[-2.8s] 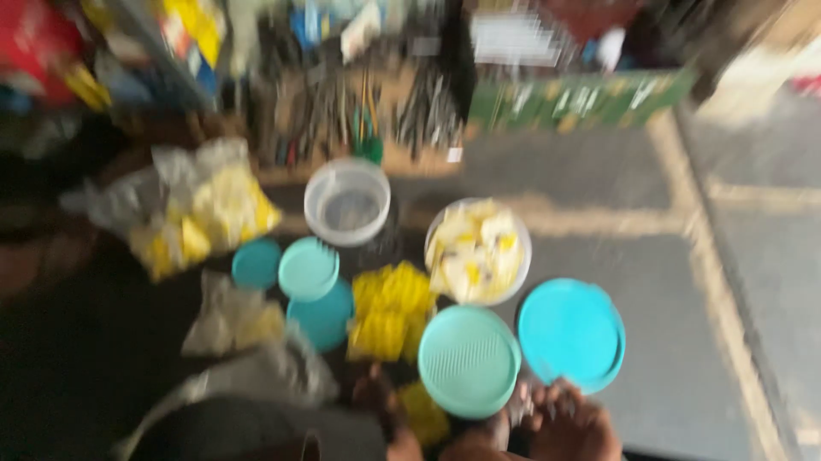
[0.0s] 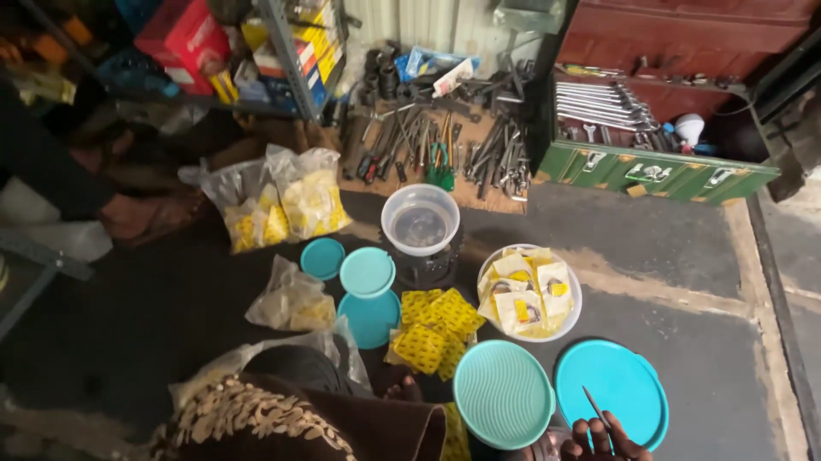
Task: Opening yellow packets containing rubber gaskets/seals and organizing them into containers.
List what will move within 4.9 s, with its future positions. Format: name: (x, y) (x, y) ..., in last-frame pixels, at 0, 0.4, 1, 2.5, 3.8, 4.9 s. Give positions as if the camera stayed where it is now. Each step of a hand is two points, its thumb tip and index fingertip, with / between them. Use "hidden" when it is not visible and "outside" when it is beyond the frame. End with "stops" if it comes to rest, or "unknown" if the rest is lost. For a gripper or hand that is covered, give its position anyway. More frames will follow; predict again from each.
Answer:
thin metal rod tool: hidden (580, 460) outside outside outside outside
yellow and clear seal packet: (419, 348) (419, 348) (425, 377) (522, 430) (517, 400) (512, 407)

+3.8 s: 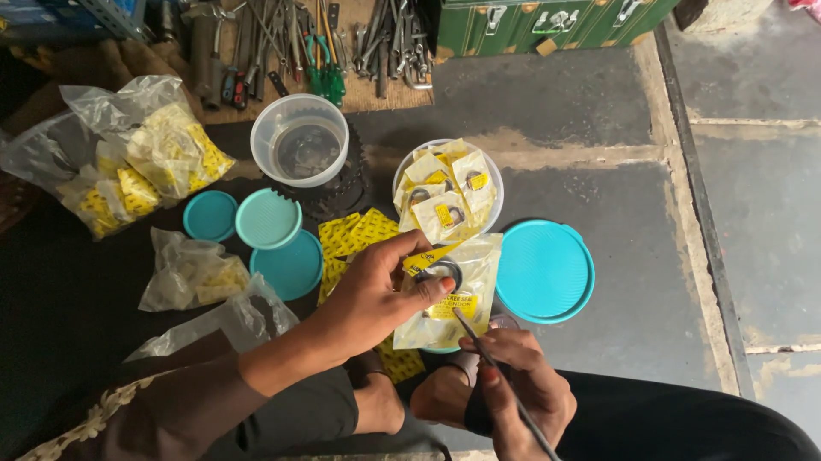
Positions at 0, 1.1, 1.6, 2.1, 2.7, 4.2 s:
thin metal rod tool: (505, 384) (485, 391) (480, 394) (481, 393) (492, 391) (487, 406)
left hand: (454, 285)/(457, 253) (450, 300)/(447, 268) (448, 300)/(442, 276) stops
right hand: (488, 367)/(486, 346) (468, 373)/(469, 346) (463, 373)/(464, 343) (463, 375)/(463, 344) (468, 372)/(470, 347) (468, 379)/(470, 357)

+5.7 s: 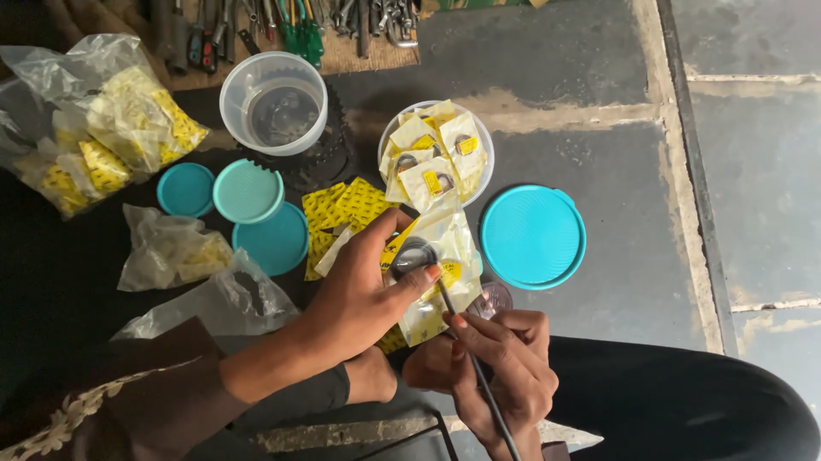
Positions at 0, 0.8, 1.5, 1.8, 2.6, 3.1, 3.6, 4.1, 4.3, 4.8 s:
thin metal rod tool: (478, 371) (493, 372) (507, 373) (483, 374) (492, 381) (490, 365) (553, 372) (570, 357) (571, 353) (535, 350)
yellow and clear seal packet: (436, 271) (436, 271) (435, 272) (436, 274) (435, 272) (432, 270) (429, 215) (411, 138) stops
yellow and clear seal packet: (332, 252) (332, 252) (332, 252) (332, 252) (332, 252) (332, 252) (346, 253) (351, 254) (351, 248) (395, 278)
left hand: (438, 269)/(433, 238) (439, 270)/(431, 241) (438, 272)/(428, 245) (441, 272)/(435, 235) (437, 271)/(435, 225) (435, 270)/(430, 229) (421, 210)/(408, 182) (340, 265)/(340, 245) (344, 256)/(331, 227) (399, 272)/(421, 255)
right hand: (460, 343)/(461, 315) (473, 348)/(477, 325) (475, 333)/(483, 310) (467, 344)/(472, 320) (466, 338)/(471, 314) (467, 340)/(469, 322) (521, 305)/(522, 289) (530, 301)/(526, 282) (535, 300)/(529, 282) (495, 302)/(496, 277)

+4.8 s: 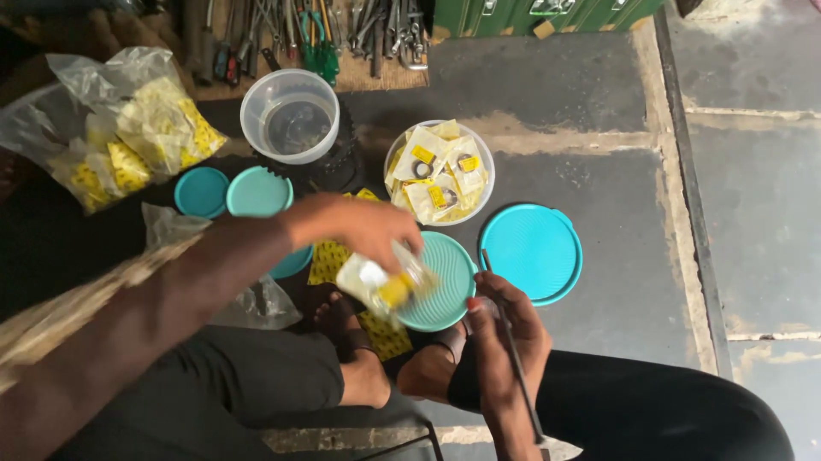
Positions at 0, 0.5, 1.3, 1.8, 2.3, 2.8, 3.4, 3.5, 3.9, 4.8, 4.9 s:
thin metal rod tool: (512, 350) (497, 333) (474, 350) (468, 356) (466, 356) (476, 359) (487, 358) (483, 359) (501, 362) (505, 364) (511, 364)
yellow and clear seal packet: (385, 279) (422, 268) (422, 262) (423, 264) (424, 270) (425, 277) (424, 279) (424, 280) (427, 287) (433, 288) (433, 289)
left hand: (389, 274)/(411, 260) (424, 296)/(422, 266) (423, 298)/(430, 274) (421, 300)/(429, 272) (422, 299)/(426, 274) (416, 284)/(415, 278) (418, 283)/(415, 273) (418, 285)/(415, 276) (419, 285)/(416, 276) (422, 292)/(405, 286) (421, 293)/(406, 286)
right hand: (476, 303)/(479, 281) (462, 296)/(471, 287) (461, 332)/(461, 323) (457, 342)/(455, 328) (451, 340)/(451, 327) (462, 336)/(461, 335) (472, 331)/(468, 327) (466, 330)/(465, 325) (466, 336)/(463, 330) (474, 334)/(473, 334) (472, 334)/(472, 336)

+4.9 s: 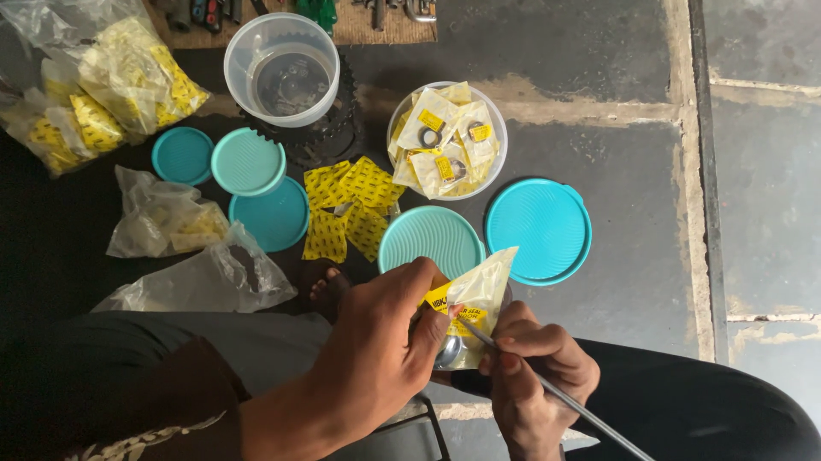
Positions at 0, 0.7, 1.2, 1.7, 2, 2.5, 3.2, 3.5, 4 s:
thin metal rod tool: (553, 388) (551, 388) (550, 388) (548, 389) (549, 389) (547, 389) (526, 391) (536, 394) (570, 396)

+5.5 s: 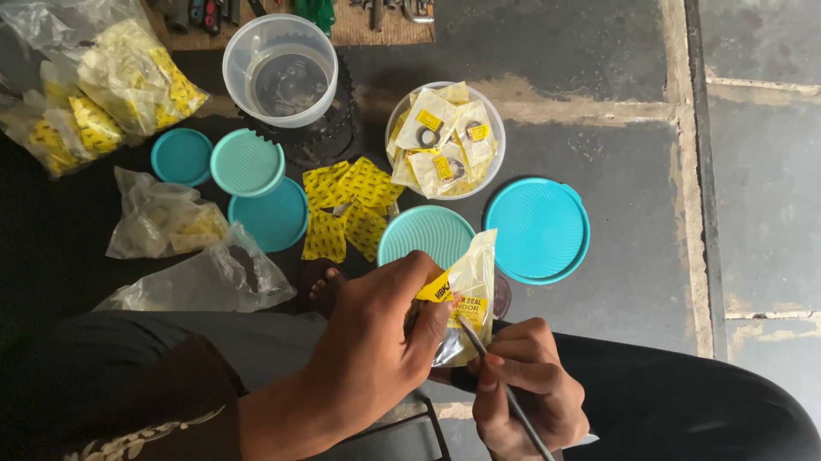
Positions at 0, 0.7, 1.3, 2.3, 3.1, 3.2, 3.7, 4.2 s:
thin metal rod tool: (504, 387) (499, 388) (488, 386) (485, 385) (550, 386) (569, 379) (590, 372) (590, 373)
yellow and clear seal packet: (459, 300) (463, 300) (458, 297) (455, 293) (455, 283) (454, 280) (451, 291) (445, 142)
left hand: (448, 302)/(432, 294) (446, 311)/(428, 301) (452, 300)/(433, 295) (450, 296)/(432, 288) (451, 284)/(446, 261) (449, 283)/(448, 252) (443, 296)/(426, 282) (375, 144)/(359, 123)
right hand: (483, 357)/(492, 357) (475, 362)/(485, 358) (464, 364)/(479, 357) (460, 360)/(470, 352) (530, 350)/(526, 349) (553, 339)/(543, 337) (566, 315)/(556, 310) (566, 312)/(554, 307)

